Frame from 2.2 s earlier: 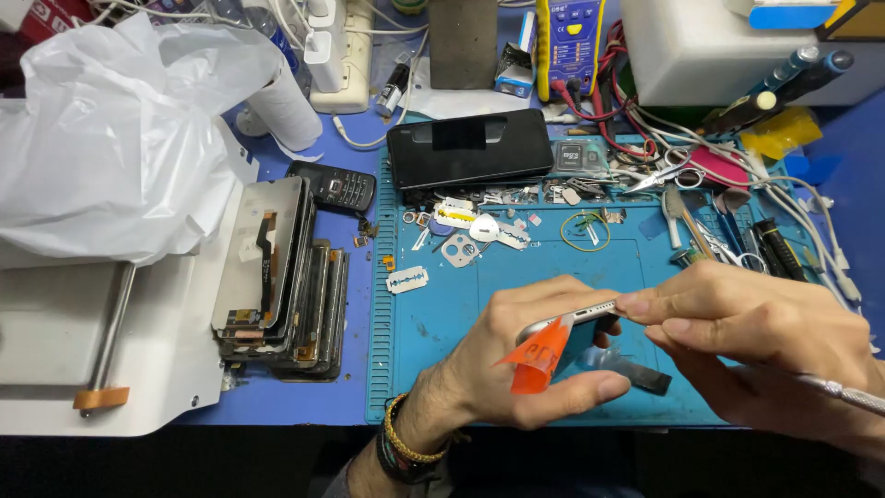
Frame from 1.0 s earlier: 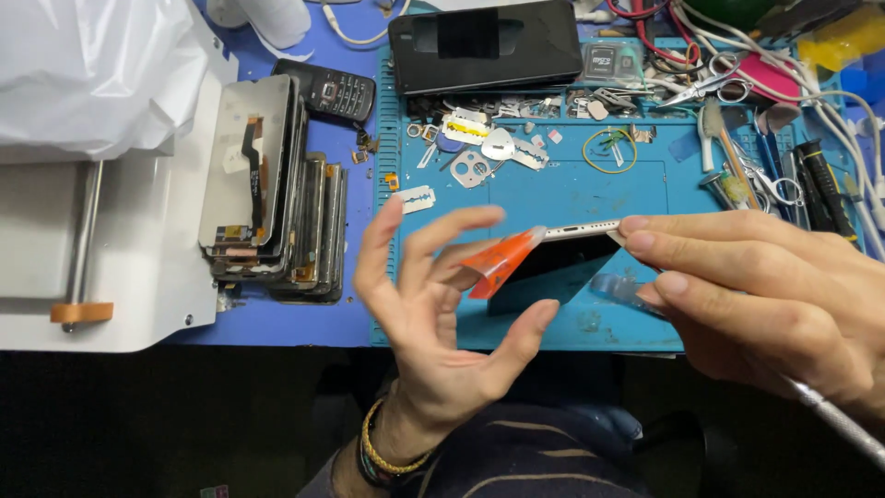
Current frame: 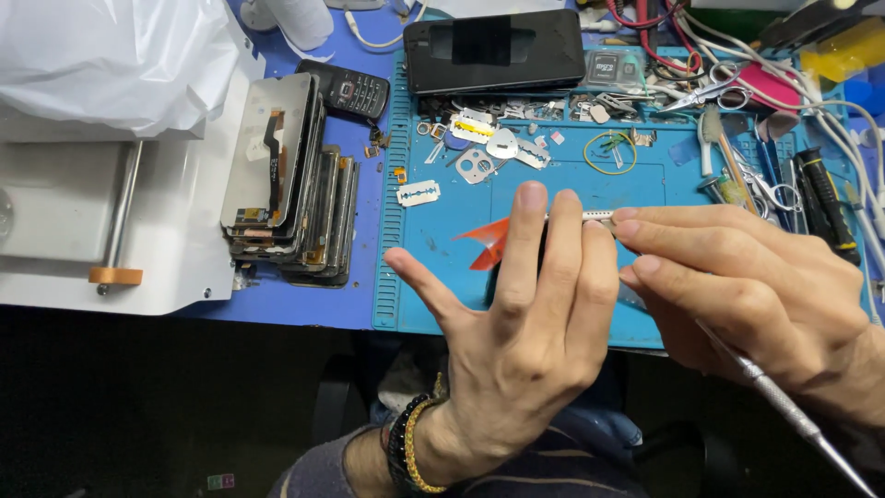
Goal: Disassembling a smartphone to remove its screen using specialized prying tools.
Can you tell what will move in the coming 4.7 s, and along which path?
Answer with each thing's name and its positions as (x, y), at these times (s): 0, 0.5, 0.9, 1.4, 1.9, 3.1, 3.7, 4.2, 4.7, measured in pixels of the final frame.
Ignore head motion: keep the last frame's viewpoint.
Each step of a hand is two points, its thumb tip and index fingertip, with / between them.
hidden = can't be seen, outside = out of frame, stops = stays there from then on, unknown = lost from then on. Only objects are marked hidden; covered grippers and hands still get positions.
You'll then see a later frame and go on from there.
silver smartphone with orange film tab: (581, 225) (580, 238) (583, 240) (588, 247) (601, 253) (611, 233) (608, 238) (597, 235) (612, 236)
metal spudger: (758, 376) (758, 380) (781, 407) (776, 435) (733, 277) (664, 306) (678, 293) (748, 272) (725, 305)
left hand: (578, 261)/(582, 230) (562, 263)/(587, 251) (561, 251)/(585, 263) (598, 264)/(590, 260) (620, 260)/(596, 271) (645, 239)/(606, 246) (632, 245)/(604, 251) (601, 243)/(593, 239) (620, 257)/(615, 245)
right hand: (621, 268)/(649, 247) (624, 281)/(650, 254) (630, 296)/(662, 274) (635, 313)/(669, 288) (749, 282)/(738, 267) (740, 332)/(677, 304) (707, 299)/(743, 297) (774, 251)/(734, 263) (779, 362)/(767, 331)

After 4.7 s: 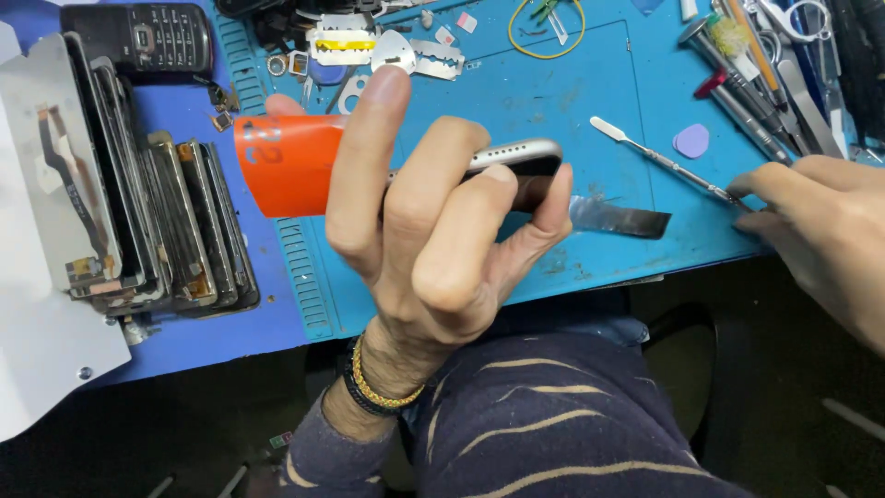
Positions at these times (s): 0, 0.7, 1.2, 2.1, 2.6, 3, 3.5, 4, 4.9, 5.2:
silver smartphone with orange film tab: (501, 162) (490, 164) (495, 173) (486, 172) (490, 172) (489, 172) (495, 185) (494, 180) (501, 163) (508, 172)
metal spudger: (684, 173) (582, 146) stops
thin dark flexible pry strip: (619, 219) (591, 191) (580, 192) (570, 194) (612, 250) (606, 262) (544, 195) (531, 196) (513, 200) (537, 208)
left hand: (526, 180)/(496, 187) (534, 158)/(484, 187) (523, 181)/(487, 199) (509, 177)/(478, 194) (506, 177)/(485, 196) (507, 181)/(484, 196) (528, 193)/(490, 207) (538, 182)/(482, 203) (544, 175)/(500, 179) (557, 190)/(503, 190)
right hand: (746, 227)/(733, 195) (609, 168)/(641, 146) (589, 190)/(617, 149) (582, 210)/(614, 184) (572, 209)/(592, 168) (569, 206)/(575, 170) (589, 213)/(580, 176) (589, 181)/(568, 138) (588, 178)/(551, 145) (608, 177)/(568, 150)

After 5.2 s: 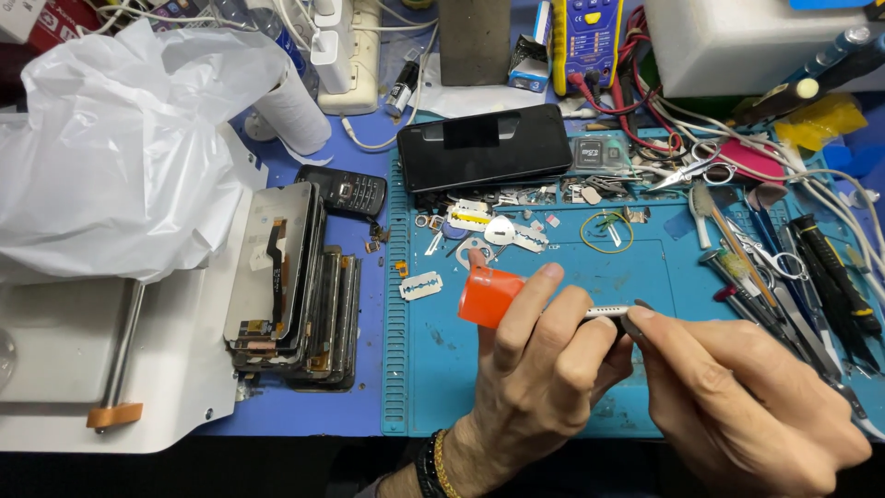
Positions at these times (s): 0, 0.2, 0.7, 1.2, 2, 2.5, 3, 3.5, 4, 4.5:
thin dark flexible pry strip: (633, 329) (635, 332) (638, 321) (638, 327) (658, 333) (636, 326) (634, 324) (663, 347) (666, 374) (662, 369)
left hand: (633, 332)/(602, 321) (626, 327)/(602, 321) (616, 324)/(602, 324) (625, 337)/(604, 329) (624, 329)/(612, 325) (629, 327)/(613, 329) (623, 318)/(613, 327) (625, 324)/(617, 330) (624, 327)/(610, 326) (611, 327)/(613, 311)
right hand: (670, 328)/(647, 304) (669, 339)/(652, 306) (657, 307)/(655, 301) (673, 319)/(651, 306) (626, 340)/(659, 312) (657, 320)/(655, 315) (656, 315)/(655, 313) (650, 312)/(654, 310) (648, 318)/(647, 325) (637, 318)/(646, 316)

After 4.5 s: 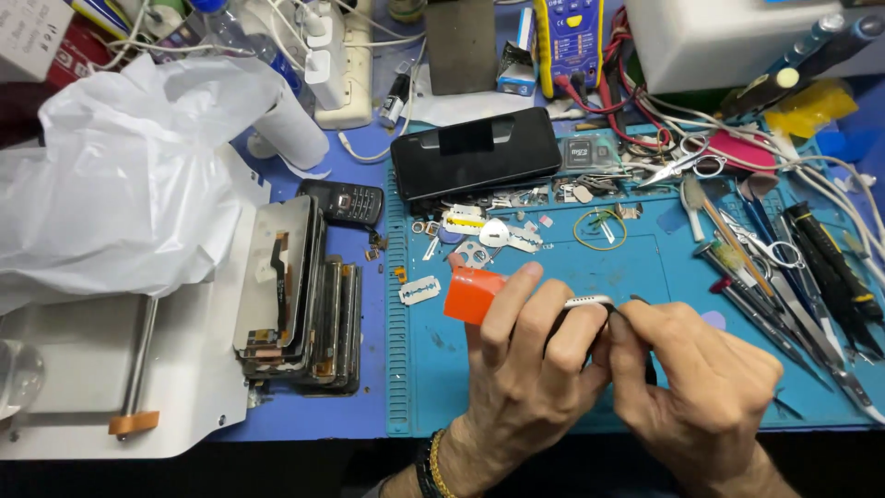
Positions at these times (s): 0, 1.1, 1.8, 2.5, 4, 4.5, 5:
silver smartphone with orange film tab: (582, 303) (575, 316) (582, 319) (569, 324) (580, 328) stops
thin dark flexible pry strip: (647, 362) (610, 321) (669, 344) (647, 327) (655, 346) (663, 344) (663, 362)
left hand: (597, 322)/(593, 306) (575, 341)/(588, 326) (577, 348)/(589, 330) (595, 357)/(594, 336) (598, 370)/(596, 343) (599, 359)/(587, 332) (600, 373)/(585, 335)

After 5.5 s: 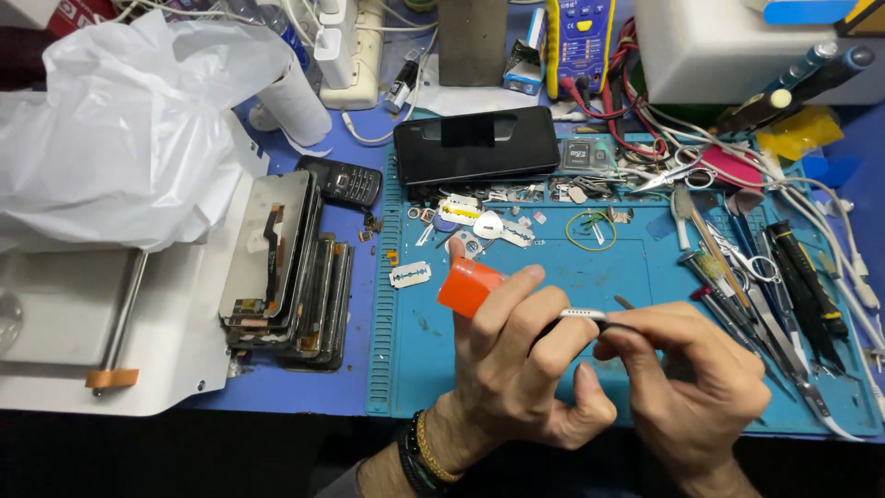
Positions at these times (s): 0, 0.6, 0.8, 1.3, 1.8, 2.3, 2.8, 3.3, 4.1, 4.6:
thin dark flexible pry strip: (622, 328) (611, 322) (620, 330) (645, 351) (633, 324) (634, 337) (628, 359) (629, 361) (628, 344) (630, 344)
folded blue plastic sheet: (813, 170) (813, 170) (813, 170) (813, 170) (813, 170) (813, 170) (813, 170) (821, 155) (732, 285) (697, 291)
left hand: (588, 363)/(584, 322) (592, 358)/(585, 315) (596, 358)/(590, 322) (599, 364)/(588, 325) (600, 351)/(592, 318) (592, 331)/(591, 323) (581, 336)/(577, 341) (575, 339)/(584, 341) (582, 322)/(585, 330) (576, 319)/(589, 321)
right hand: (613, 324)/(620, 315) (605, 314)/(617, 311) (604, 317)/(618, 309) (611, 310)/(618, 310) (605, 315)/(617, 311) (725, 306)/(730, 302) outside (846, 171)/(842, 159) (766, 311)/(754, 296) (710, 315)/(705, 281)

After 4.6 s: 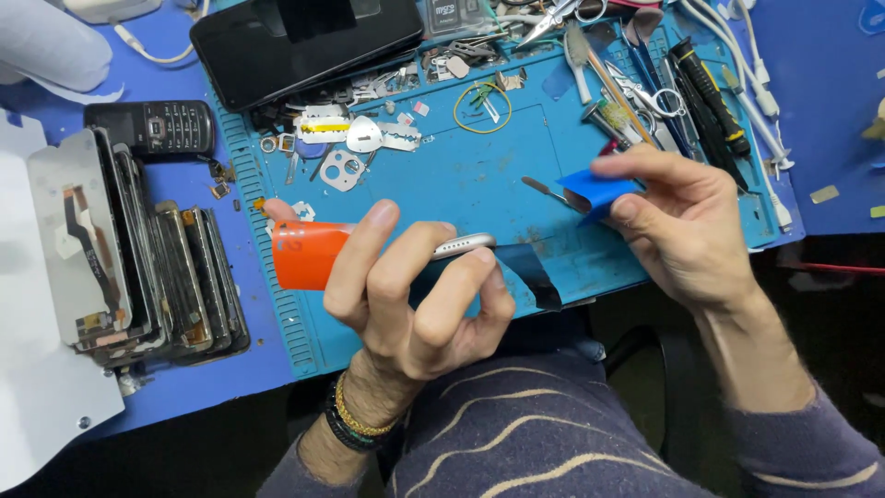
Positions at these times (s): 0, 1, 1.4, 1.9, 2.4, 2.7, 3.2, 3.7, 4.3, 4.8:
silver smartphone with orange film tab: (454, 250) (457, 256) (458, 261) (458, 259) (461, 258) (449, 264) (441, 258) (442, 264) (463, 267) (463, 265)
thin dark flexible pry strip: (532, 273) (525, 280) (524, 287) (513, 282) (498, 303) (482, 323) (488, 312) (471, 318) hidden hidden
folded blue plastic sheet: (597, 194) (595, 216) (576, 233) (582, 222) (501, 204) (468, 219) (483, 212) (513, 234) (568, 232) (566, 224)
left hand: (470, 253)/(481, 261) (478, 275)/(486, 274) (480, 277)/(488, 280) (475, 267)/(458, 284) (446, 270)/(451, 294) (444, 281)/(439, 304) (415, 310)/(397, 248) (443, 293)/(419, 274) (480, 294)/(436, 263) (464, 311)/(443, 258)
right hand: (614, 204)/(606, 163) (603, 212)/(614, 205) (591, 211)/(605, 204) (569, 240)/(575, 240) (521, 238)/(509, 232) (510, 256)/(494, 232) (519, 247)/(501, 230) (570, 284)/(533, 272) (597, 284)/(566, 278) (589, 286)/(564, 253)

